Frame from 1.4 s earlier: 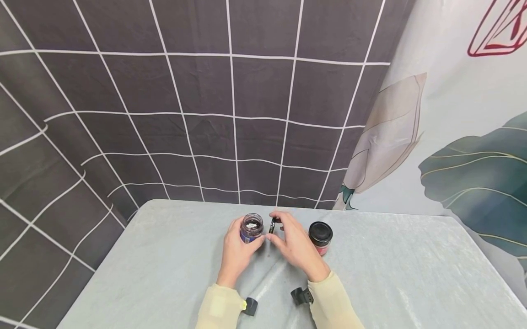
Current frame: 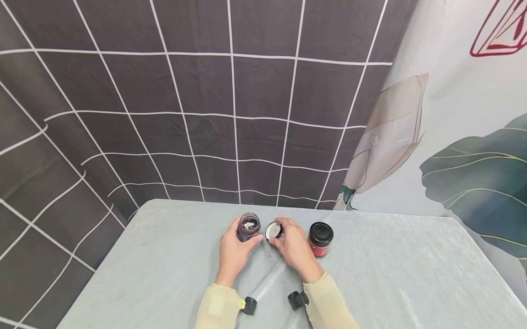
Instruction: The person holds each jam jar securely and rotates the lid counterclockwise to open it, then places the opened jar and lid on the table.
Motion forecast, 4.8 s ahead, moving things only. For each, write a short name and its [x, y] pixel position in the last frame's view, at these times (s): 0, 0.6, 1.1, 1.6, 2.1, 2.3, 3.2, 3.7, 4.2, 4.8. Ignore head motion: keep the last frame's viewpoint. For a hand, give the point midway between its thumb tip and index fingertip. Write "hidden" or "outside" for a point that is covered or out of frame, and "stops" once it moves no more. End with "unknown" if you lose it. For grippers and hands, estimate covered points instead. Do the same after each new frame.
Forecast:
right hand: [276, 230] [277, 234] [276, 235] [276, 237] [277, 237] [277, 237] [279, 230] [280, 225] [282, 222] [285, 220]

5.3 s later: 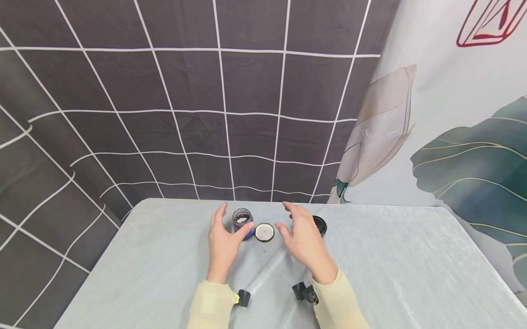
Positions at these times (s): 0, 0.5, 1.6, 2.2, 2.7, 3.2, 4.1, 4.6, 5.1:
right hand: [284, 213] [291, 210] [299, 210] [306, 210] [310, 210] [313, 210] [317, 211] stops

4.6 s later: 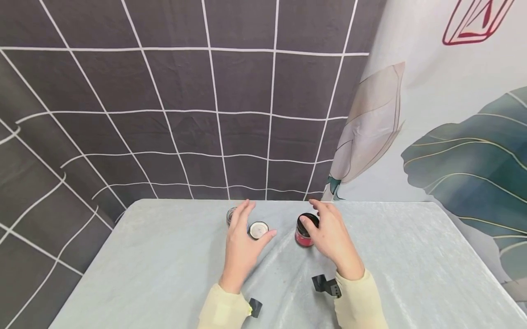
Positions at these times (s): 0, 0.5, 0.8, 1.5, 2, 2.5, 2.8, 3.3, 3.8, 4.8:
left hand: [268, 218] [276, 221] [279, 223] [289, 222] [296, 226] [304, 229] [306, 230] stops

